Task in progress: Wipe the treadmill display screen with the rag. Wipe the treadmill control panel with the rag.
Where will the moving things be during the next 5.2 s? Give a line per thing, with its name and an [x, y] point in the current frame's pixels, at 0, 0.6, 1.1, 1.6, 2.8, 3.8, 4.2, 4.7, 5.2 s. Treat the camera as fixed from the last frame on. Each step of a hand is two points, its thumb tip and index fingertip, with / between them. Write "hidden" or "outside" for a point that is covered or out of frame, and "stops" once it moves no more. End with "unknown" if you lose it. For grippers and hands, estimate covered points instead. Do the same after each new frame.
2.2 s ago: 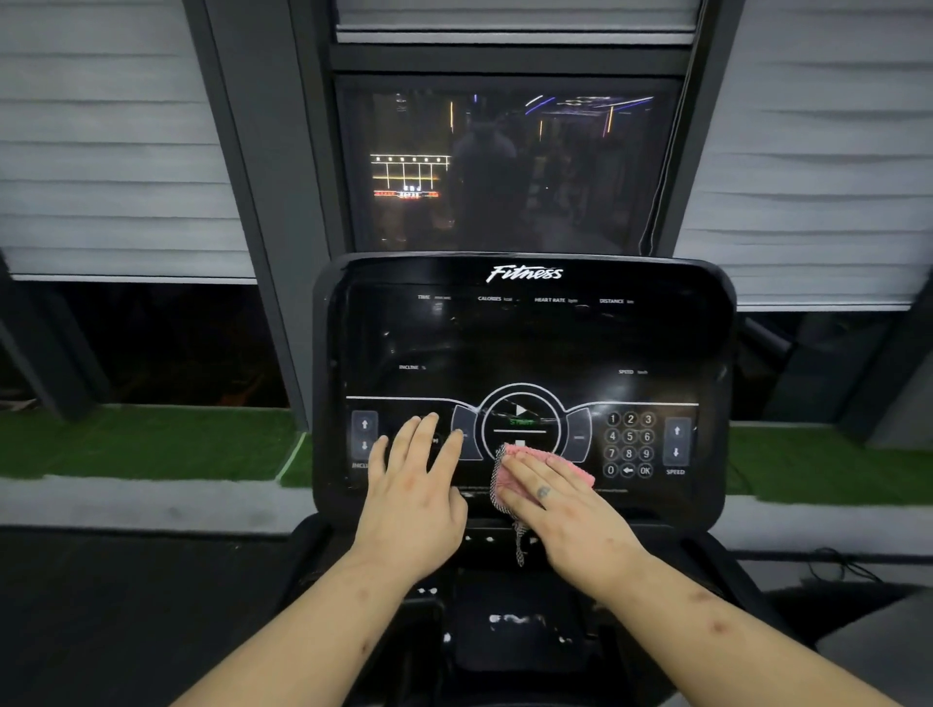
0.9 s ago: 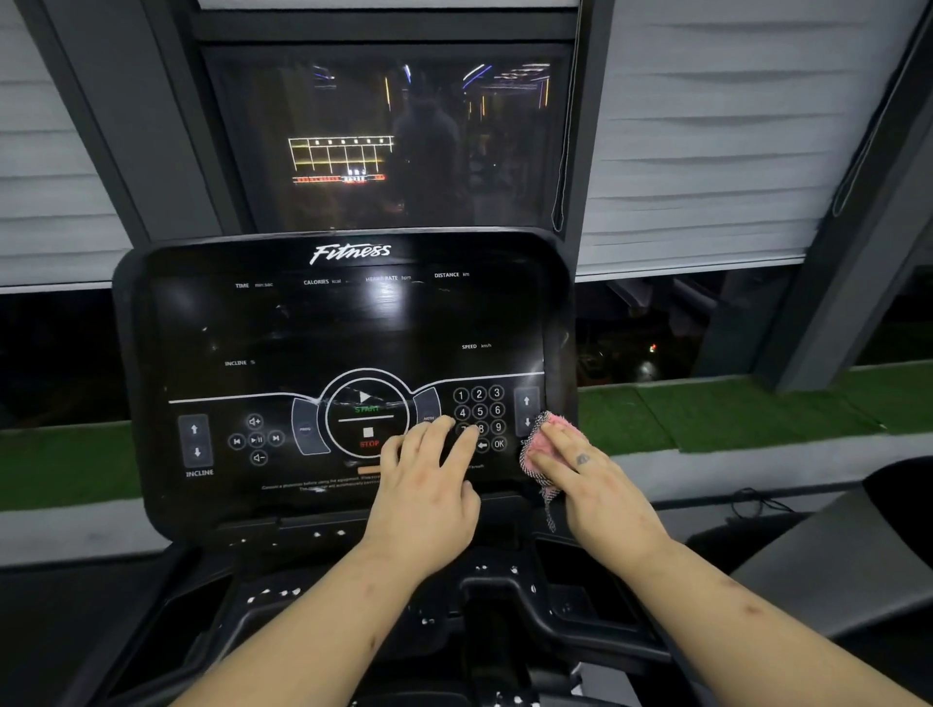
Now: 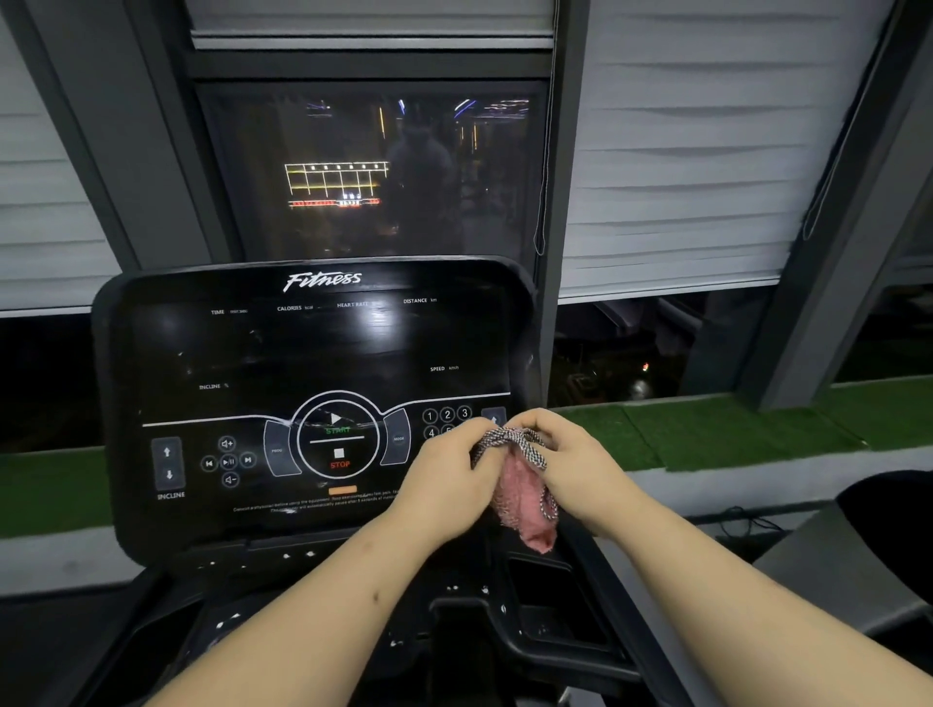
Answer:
pink rag with mesh edge: [522, 493] [498, 504] [517, 509] [527, 541] [475, 589] [456, 579] [477, 587] [474, 587] [451, 582]
left hand: [502, 443]/[512, 446] [492, 439]/[494, 442] [492, 474]/[495, 487] [435, 546]/[440, 544] [404, 613]/[394, 588] [395, 619]/[387, 588] [366, 597]/[354, 548] [367, 507]/[341, 448] [369, 510]/[346, 451]
right hand: [513, 444]/[502, 435] [505, 520]/[504, 448] [530, 506]/[502, 465] [543, 562]/[518, 543] [477, 600]/[460, 561] [432, 606]/[419, 570] [478, 610]/[460, 576] [479, 605]/[460, 573] [445, 606]/[425, 573]

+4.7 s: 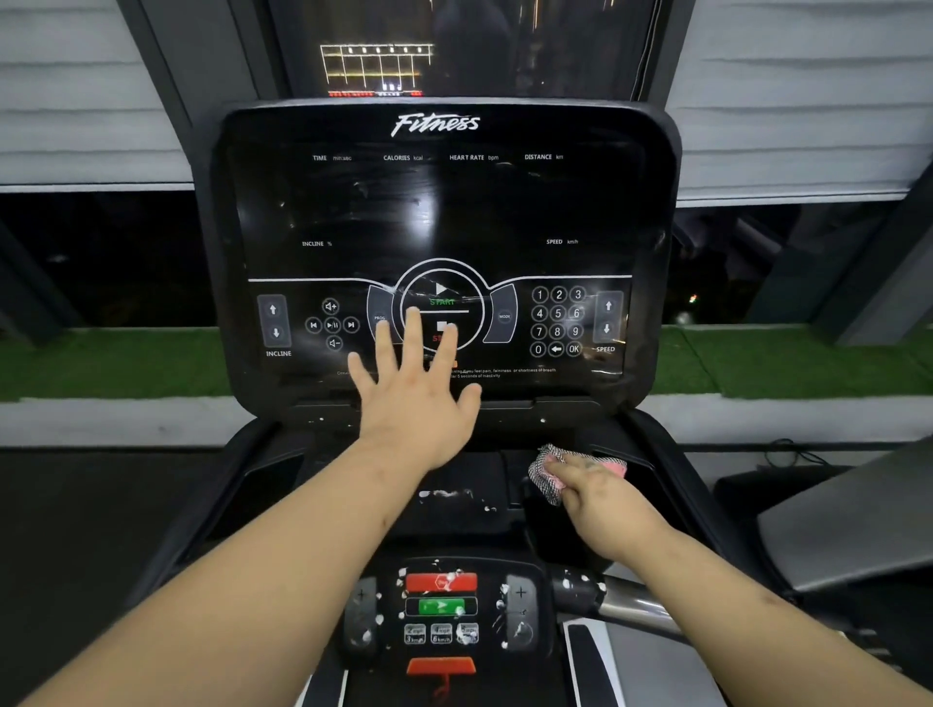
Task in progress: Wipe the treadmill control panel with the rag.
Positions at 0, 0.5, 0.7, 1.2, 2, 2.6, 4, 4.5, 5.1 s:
pink rag with mesh edge: [563, 469] [542, 463] [559, 471] [528, 459] [588, 507] [534, 456] [429, 469] [474, 478] [445, 467]
left hand: [475, 380]/[446, 320] [476, 383]/[451, 323] [475, 385]/[450, 323] [463, 385]/[442, 322] [440, 388]/[416, 324] [441, 387]/[415, 322] [385, 391]/[373, 332] stops
right hand: [568, 486]/[548, 456] [536, 482]/[514, 453] [564, 490]/[542, 461] [517, 474]/[496, 446] [605, 529]/[586, 506] [519, 469]/[508, 456] [387, 486]/[391, 464] [475, 517]/[450, 502] [416, 505]/[409, 482]

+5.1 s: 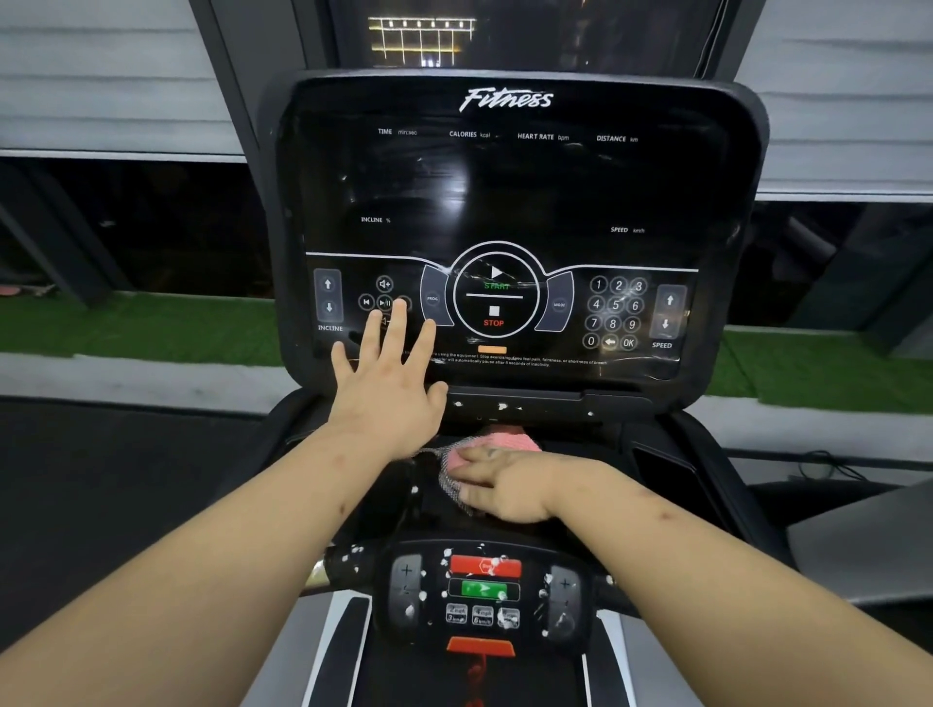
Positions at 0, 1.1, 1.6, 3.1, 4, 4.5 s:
pink rag with mesh edge: [487, 452] [518, 451] [484, 446] [389, 440] [405, 451] [406, 445]
left hand: [441, 375]/[426, 315] [451, 370]/[434, 310] [414, 376]/[410, 317] [335, 391]/[346, 338] stops
right hand: [458, 488]/[449, 464] [501, 484]/[493, 441] [447, 481]/[451, 437] [321, 482]/[357, 433] [432, 491]/[383, 460] [346, 486]/[376, 440]

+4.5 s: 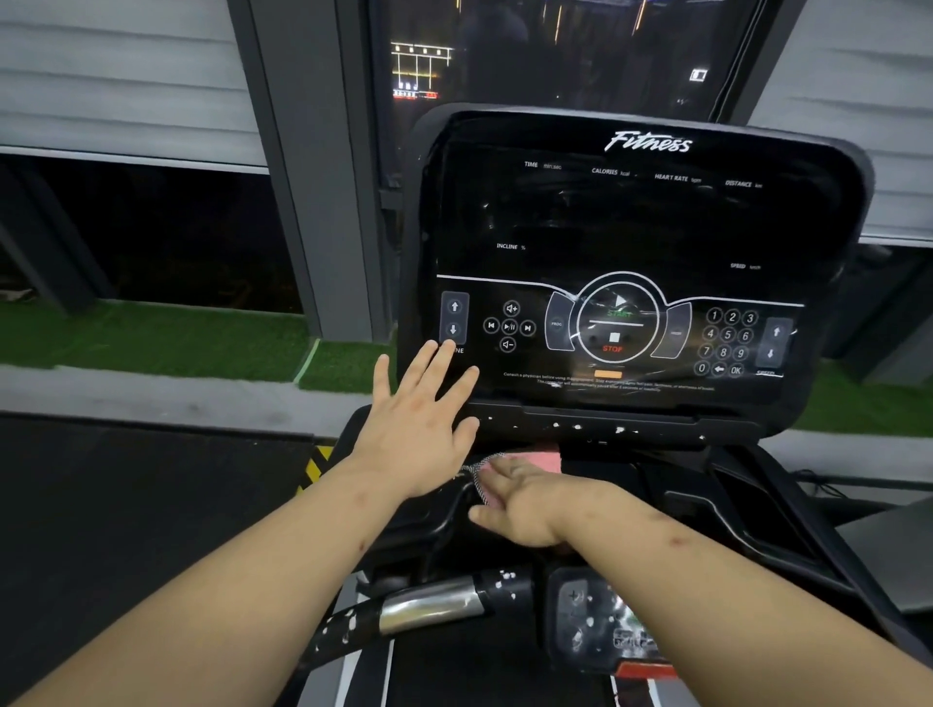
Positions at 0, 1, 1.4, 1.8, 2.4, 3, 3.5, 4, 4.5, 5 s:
pink rag with mesh edge: [520, 468] [468, 480] [470, 480] [468, 483] [444, 494] [402, 506] [405, 512] [459, 465] [446, 450] [430, 488]
left hand: [473, 414]/[472, 360] [409, 466]/[405, 410] [397, 514]/[390, 457] [415, 614]/[408, 566] [404, 606]/[392, 557] [326, 574]/[328, 544] [329, 559]/[332, 532] [352, 537]/[346, 511] [362, 520]/[347, 498] [350, 513]/[341, 496]
right hand: [471, 510]/[481, 463] [416, 542]/[425, 489] [419, 544]/[429, 492] [425, 548]/[426, 499] [427, 557]/[399, 515] [352, 560]/[345, 541] [380, 568]/[351, 542] [435, 518]/[428, 478] [408, 499]/[414, 454] [446, 541]/[433, 549]

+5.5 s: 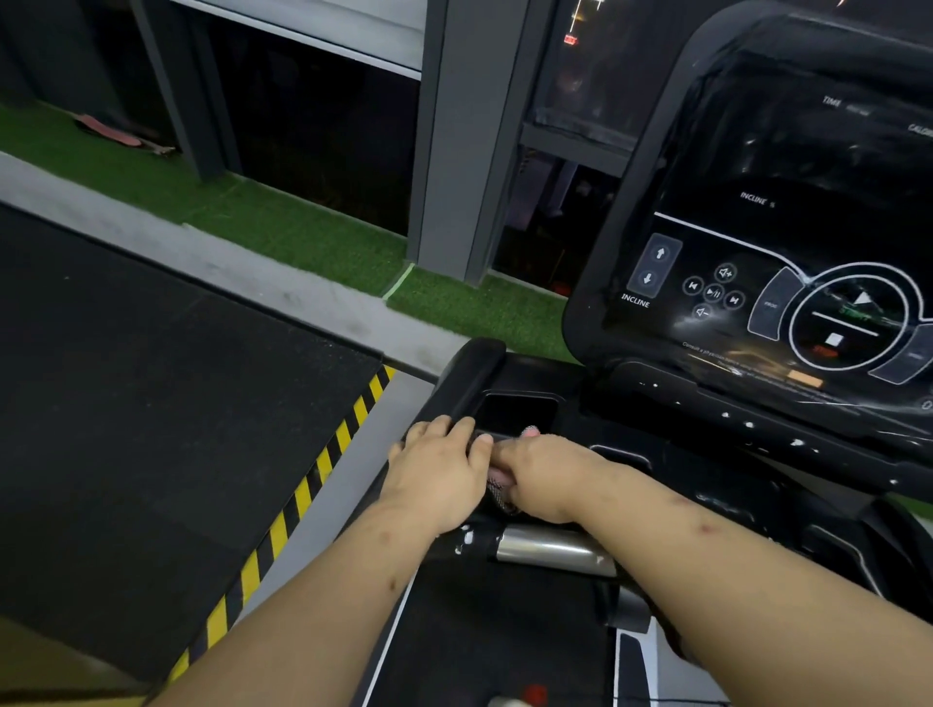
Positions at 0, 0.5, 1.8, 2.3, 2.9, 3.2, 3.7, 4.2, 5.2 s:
pink rag with mesh edge: [506, 475] [544, 470] [550, 451] [572, 434] [611, 436] [651, 453] [653, 462] [663, 451] [647, 362]
left hand: [479, 433]/[469, 415] [512, 445]/[513, 422] [526, 438]/[533, 409] [553, 422]/[547, 383] [617, 416]/[609, 355] [667, 424]/[668, 360] [671, 410]/[669, 351] [654, 397]/[650, 341] [668, 431]/[676, 354]
right hand: [499, 479]/[488, 459] [563, 479]/[531, 471] [542, 485]/[531, 433] [557, 470]/[575, 424] [594, 469]/[605, 423] [646, 476]/[653, 436] [673, 492]/[658, 454] [680, 448]/[693, 460] [696, 384]/[687, 342]

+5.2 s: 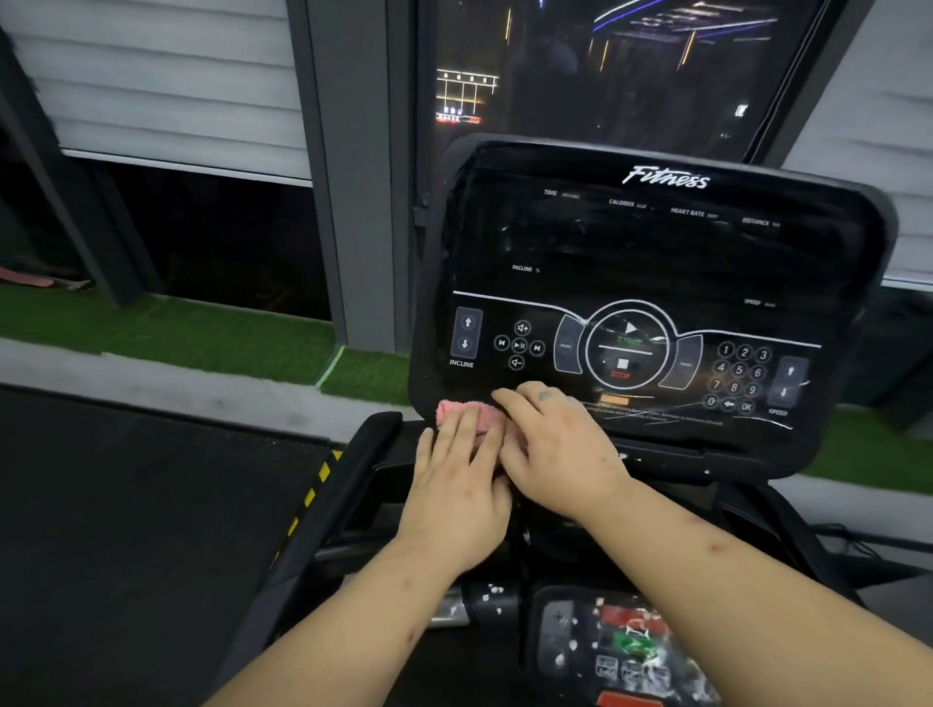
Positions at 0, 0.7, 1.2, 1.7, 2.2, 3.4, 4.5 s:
pink rag with mesh edge: [469, 417] [496, 428] [522, 438] [555, 458] [545, 449] [568, 444] [645, 452]
left hand: [499, 474]/[493, 405] [506, 451]/[498, 405] [507, 450]/[513, 426] [541, 463]/[535, 444] [531, 452]/[521, 435] [556, 449]/[540, 437] [701, 479]/[701, 459]
right hand: [508, 428]/[501, 393] [683, 398]/[694, 329] [674, 404]/[679, 336] [671, 405]/[677, 336] [623, 383]/[618, 313] [623, 386]/[616, 315] [671, 373]/[667, 299]

